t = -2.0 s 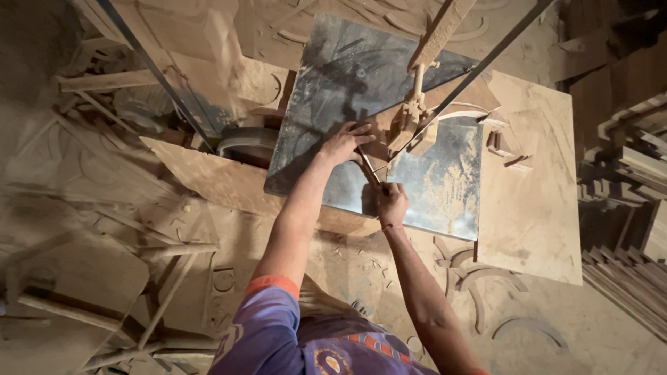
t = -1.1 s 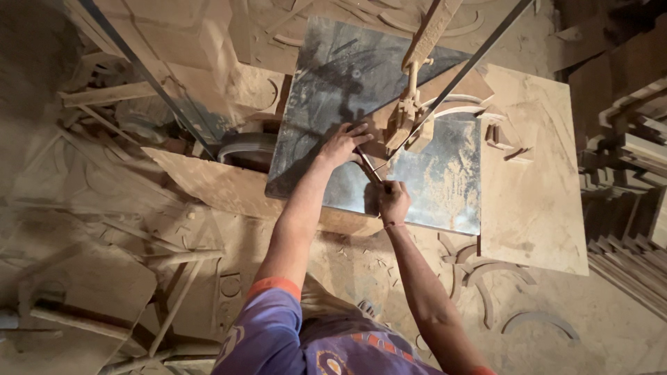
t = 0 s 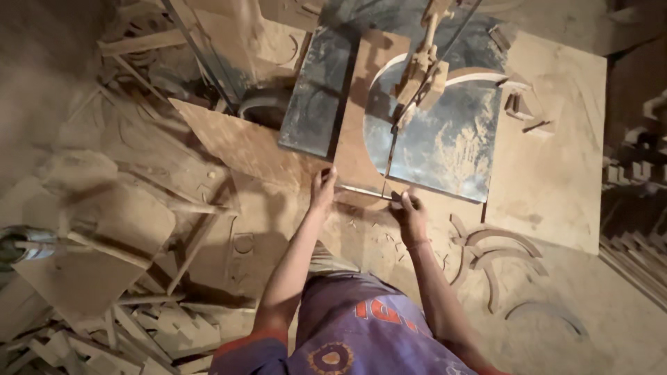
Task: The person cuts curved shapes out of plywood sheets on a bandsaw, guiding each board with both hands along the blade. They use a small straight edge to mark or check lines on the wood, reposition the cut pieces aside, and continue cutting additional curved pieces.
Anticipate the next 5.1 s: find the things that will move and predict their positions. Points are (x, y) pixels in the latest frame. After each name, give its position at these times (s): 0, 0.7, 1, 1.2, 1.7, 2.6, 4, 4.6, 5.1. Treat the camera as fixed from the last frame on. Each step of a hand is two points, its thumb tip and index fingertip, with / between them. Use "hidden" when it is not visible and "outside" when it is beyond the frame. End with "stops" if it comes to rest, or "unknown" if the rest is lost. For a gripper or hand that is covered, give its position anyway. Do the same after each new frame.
plywood board with curved cutout: (354, 118) (348, 136) (348, 144) (347, 143) (342, 144) (384, 219) (437, 222) (440, 207) (442, 204)
small plywood offcut: (393, 194) (396, 212) (398, 222) (413, 221) (394, 241) hidden hidden hidden hidden
left hand: (335, 165)/(335, 165) (341, 194)/(343, 193) (354, 193)/(354, 194) (354, 195)/(349, 196) (347, 198)/(348, 198) (393, 236)/(392, 234) (420, 213)/(385, 191) (428, 204)/(391, 183) (431, 202)/(391, 183)
right hand: (406, 193)/(399, 193) (401, 204)/(395, 204) (397, 217)/(392, 218) (398, 217)/(413, 215) (391, 241)/(399, 228) (425, 276)/(453, 244) (476, 276)/(476, 236) (487, 263)/(485, 223) (489, 255)/(487, 219)

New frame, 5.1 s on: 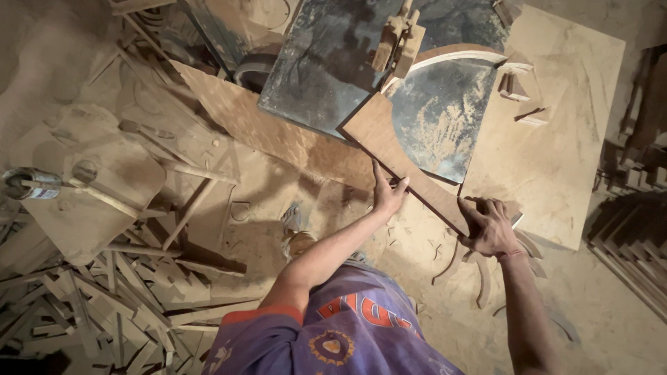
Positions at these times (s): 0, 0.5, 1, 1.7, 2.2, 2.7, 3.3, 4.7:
plywood board with curved cutout: (418, 182) (418, 181) (417, 179) (414, 176) (413, 172) (410, 171) (405, 167) (396, 161)
left hand: (408, 179)/(371, 157) (408, 178)/(374, 155) (408, 176)/(374, 154) (407, 169)/(373, 148) (406, 165)/(371, 144) (403, 163)/(373, 142) (425, 192)/(418, 193) (408, 189)/(407, 192)
right hand: (459, 236)/(460, 200) (459, 236)/(460, 199) (459, 236)/(460, 197) (453, 234)/(457, 196) (449, 232)/(455, 194) (445, 232)/(450, 195) (439, 231)/(445, 192) (417, 231)/(427, 194)

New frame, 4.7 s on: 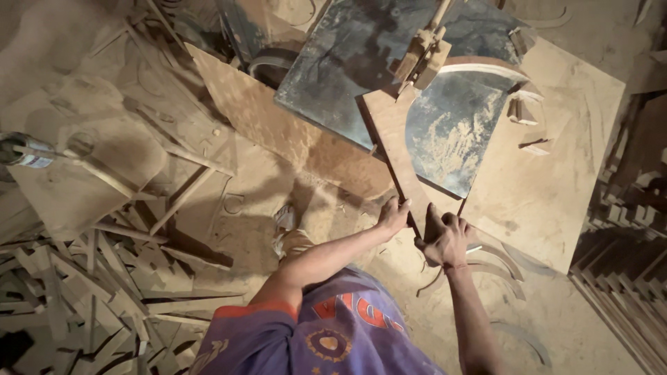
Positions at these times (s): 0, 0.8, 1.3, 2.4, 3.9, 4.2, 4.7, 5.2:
plywood board with curved cutout: (403, 170) (403, 166) (402, 162) (401, 156) (399, 145) (398, 142) (397, 137) (395, 133)
left hand: (411, 199)/(409, 202) (408, 191)/(407, 192) (408, 185)/(404, 188) (403, 174)/(396, 179) (397, 228)/(397, 221) (393, 224)/(394, 219) (385, 214)/(389, 212) (379, 206)/(384, 206)
right hand: (417, 240)/(431, 205) (411, 233)/(429, 199) (408, 229)/(428, 194) (399, 219)/(419, 186) (389, 204)/(413, 173) (384, 198)/(412, 170) (377, 196)/(406, 168) (372, 189)/(403, 166)

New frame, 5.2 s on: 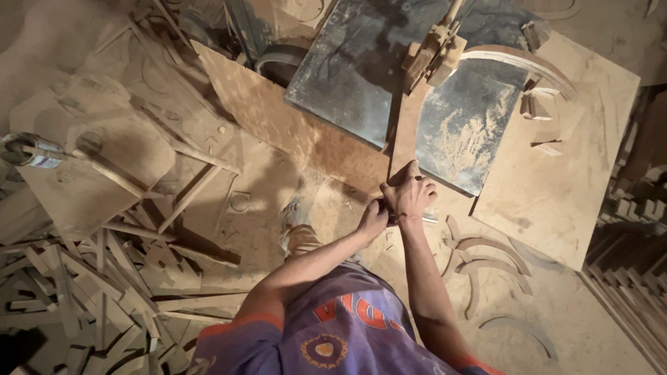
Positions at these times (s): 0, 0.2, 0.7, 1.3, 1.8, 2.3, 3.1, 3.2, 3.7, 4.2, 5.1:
plywood board with curved cutout: (406, 130) (407, 128) (407, 124) (407, 122) (409, 119) (408, 117) (408, 113) (408, 113) (410, 106) (412, 102) (417, 92)
left hand: (390, 204)/(394, 204) (390, 203)/(393, 203) (389, 192)/(390, 197) (392, 186)/(390, 190) (391, 182)/(391, 187) (384, 181)/(385, 187) (386, 168)/(386, 173) (386, 167)/(386, 172) (386, 161)/(385, 168) (379, 175)/(379, 162) (378, 163)/(380, 154)
right hand: (384, 187)/(415, 164) (384, 185)/(416, 162) (379, 179)/(415, 157) (404, 212)/(416, 183) (403, 205)/(415, 177) (401, 203)/(410, 176) (396, 193)/(409, 167) (396, 193)/(409, 167) (396, 187)/(409, 161) (394, 183)/(410, 156) (394, 171)/(411, 145)

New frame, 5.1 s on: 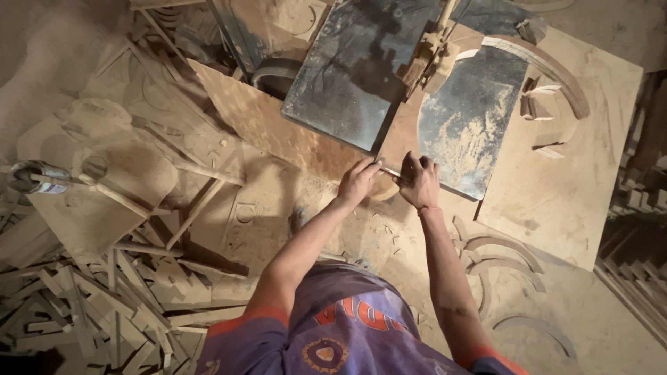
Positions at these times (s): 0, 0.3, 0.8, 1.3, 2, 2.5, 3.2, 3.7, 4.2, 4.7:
plywood board with curved cutout: (414, 99) (415, 97) (416, 94) (418, 90) (422, 85) (425, 80) (430, 75) (433, 73) (434, 72) (437, 69)
left hand: (379, 172)/(380, 163) (378, 166)/(379, 156) (379, 169)/(377, 155) (374, 159)/(375, 152) (375, 151)/(375, 143) (376, 149)/(376, 136) (369, 146)/(376, 125) (382, 138)/(376, 123) (384, 133)/(377, 114) (383, 131)/(377, 113)
right hand: (395, 178)/(411, 152) (392, 174)/(409, 149) (390, 175)/(406, 151) (393, 173)/(410, 153) (398, 169)/(410, 155) (399, 164)/(411, 150) (398, 154)/(411, 147) (393, 154)/(406, 150) (394, 151)/(406, 149) (398, 158)/(411, 150)

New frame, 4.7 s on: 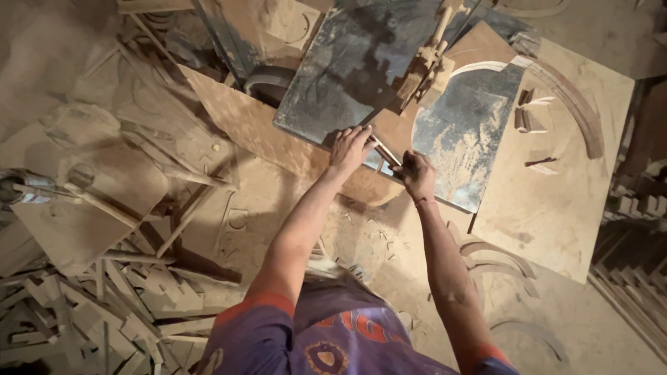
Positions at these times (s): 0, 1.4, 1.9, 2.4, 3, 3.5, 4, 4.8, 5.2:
plywood board with curved cutout: (431, 81) (440, 75) (442, 75) (444, 74) (446, 70) (447, 66) (448, 64) stops
left hand: (377, 142)/(371, 124) (364, 142)/(373, 114) (380, 126)/(375, 108) (379, 123)/(375, 106) (381, 118)/(377, 102) (384, 114)/(380, 99) (384, 113)/(381, 98) (387, 106)/(384, 90) (388, 104)/(387, 86)
right hand: (392, 169)/(405, 162) (392, 158)/(404, 152) (392, 154)/(405, 145) (406, 151)/(409, 144) (410, 146)/(410, 139) (413, 139)/(410, 131) (409, 140)/(410, 133) (411, 132)/(410, 128) (410, 129)/(411, 125)

